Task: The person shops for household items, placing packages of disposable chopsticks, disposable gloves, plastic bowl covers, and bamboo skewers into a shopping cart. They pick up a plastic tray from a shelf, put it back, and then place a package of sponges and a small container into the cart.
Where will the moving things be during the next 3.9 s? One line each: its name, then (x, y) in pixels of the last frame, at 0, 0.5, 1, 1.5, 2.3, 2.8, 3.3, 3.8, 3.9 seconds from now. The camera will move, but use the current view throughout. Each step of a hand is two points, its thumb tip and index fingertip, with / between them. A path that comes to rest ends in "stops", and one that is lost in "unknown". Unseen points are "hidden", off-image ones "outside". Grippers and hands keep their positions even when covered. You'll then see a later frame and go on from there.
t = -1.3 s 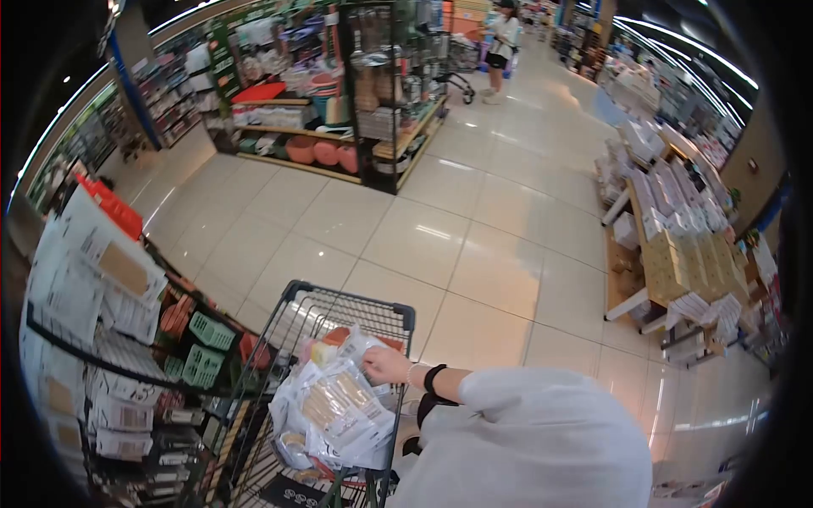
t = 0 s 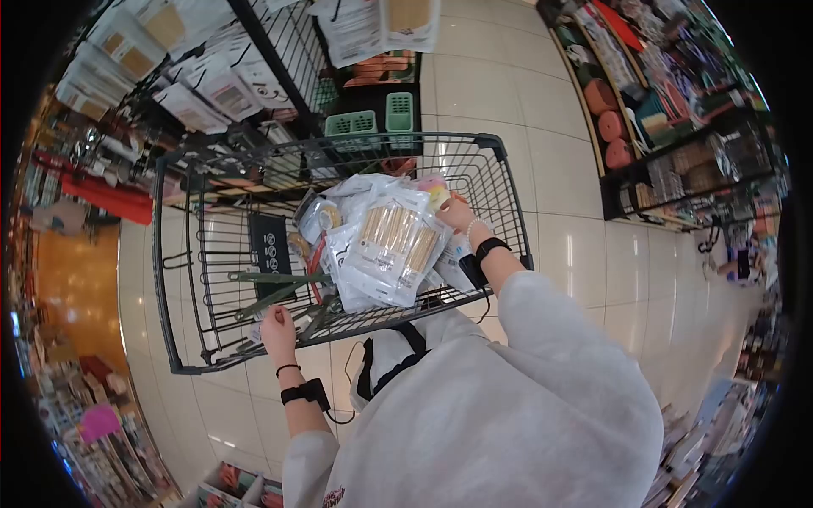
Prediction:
pack of disposable chopsticks: (396, 241) (396, 241) (382, 233) (423, 186) (443, 207) (508, 270) (552, 317) (578, 348) (580, 343)
pack of disposable chopsticks: hidden hidden hidden (394, 279) (377, 323) (466, 373) (523, 400) (557, 414) (557, 409)
left hand: (285, 311)/(284, 313) (285, 313)/(285, 315) (291, 315)/(290, 315) (299, 318)/(297, 316) (310, 330)/(310, 322) unknown
right hand: (435, 217)/(442, 210) (399, 219)/(413, 213) (399, 234)/(412, 223) (456, 238)/(471, 215) (471, 318)/(503, 292) unknown

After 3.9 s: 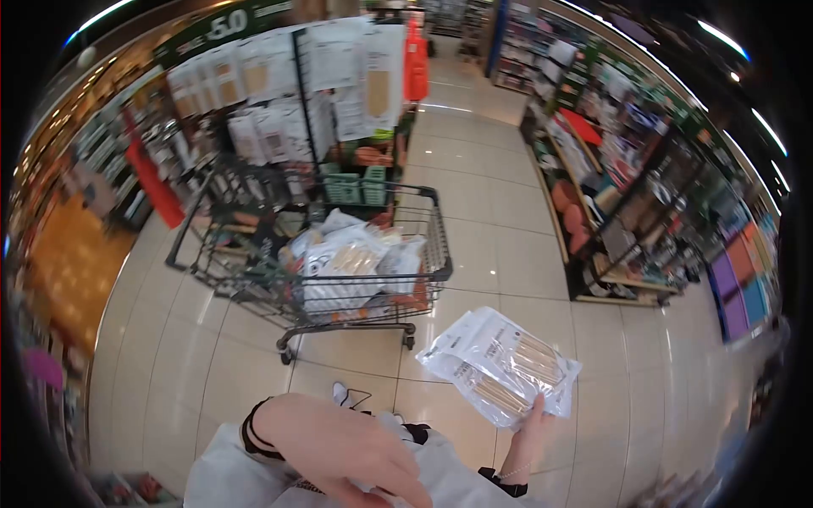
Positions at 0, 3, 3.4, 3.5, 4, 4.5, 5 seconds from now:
pack of disposable chopsticks: (518, 356) (138, 277) (121, 221) (120, 221) (133, 186) (191, 104) (228, 74)
pack of disposable chopsticks: (483, 387) (150, 327) (114, 279) (115, 257) (122, 200) (134, 155) (164, 143)
left hand: outside (37, 314)/(32, 303) (104, 268)/(110, 256) (97, 239)/(110, 235) (116, 195)/(123, 190) (133, 161)/(137, 160) (161, 150)/(163, 149)
right hand: (535, 395)/(545, 388) (144, 275)/(153, 264) (124, 240)/(133, 232) (118, 244)/(123, 229) (128, 202)/(143, 193) (188, 123)/(200, 117) (228, 91)/(236, 86)

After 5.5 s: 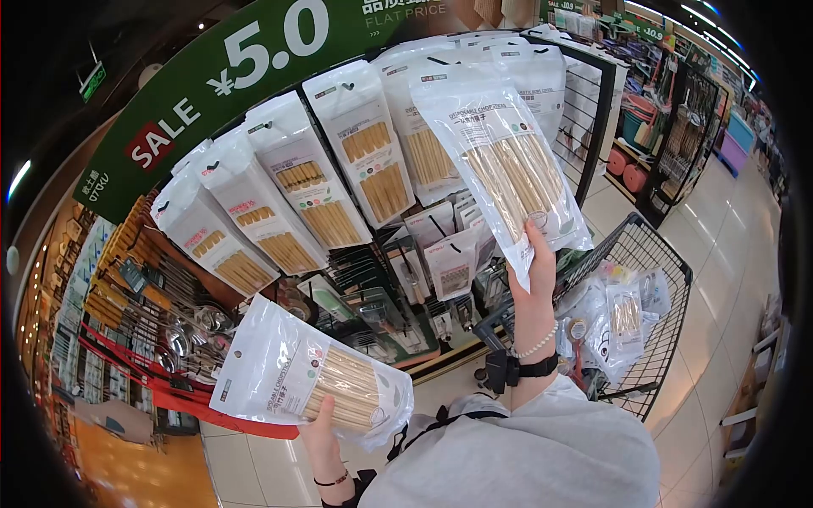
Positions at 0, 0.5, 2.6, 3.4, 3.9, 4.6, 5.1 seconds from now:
black shopping cart with white packets: (607, 320) (607, 320) (607, 320) (596, 343) (578, 368) (556, 406) (565, 406)
pack of disposable chopsticks: (503, 171) (479, 146) hidden hidden hidden hidden hidden
pack of disposable chopsticks: (318, 378) (318, 377) (457, 156) stops
pack of disposable chopsticks: (625, 317) (625, 317) (625, 317) (625, 317) (625, 317) (625, 317) (601, 366)
left hand: (330, 398)/(304, 382) (335, 395)/(308, 379) (413, 500)/(419, 471) outside (482, 496)/(478, 461) outside/(439, 501) unknown
right hand: (528, 223)/(528, 202) (485, 191)/(485, 177) (622, 414)/(643, 370) (587, 450)/(586, 441) (535, 489)/(535, 481) (626, 395)/(625, 384) unknown

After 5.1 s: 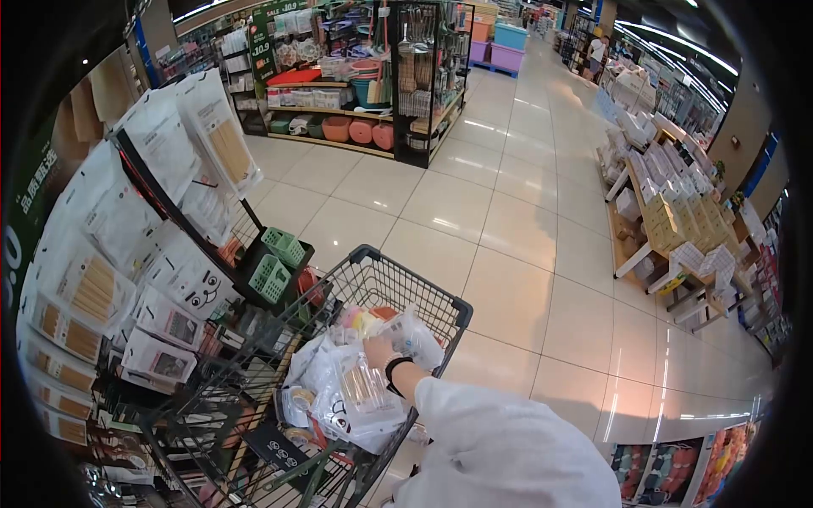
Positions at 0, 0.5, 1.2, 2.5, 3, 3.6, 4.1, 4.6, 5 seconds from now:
pack of disposable chopsticks: (332, 418) (357, 422) (176, 348) (80, 298) (77, 289) (89, 274) (93, 284) (97, 293) (97, 293)

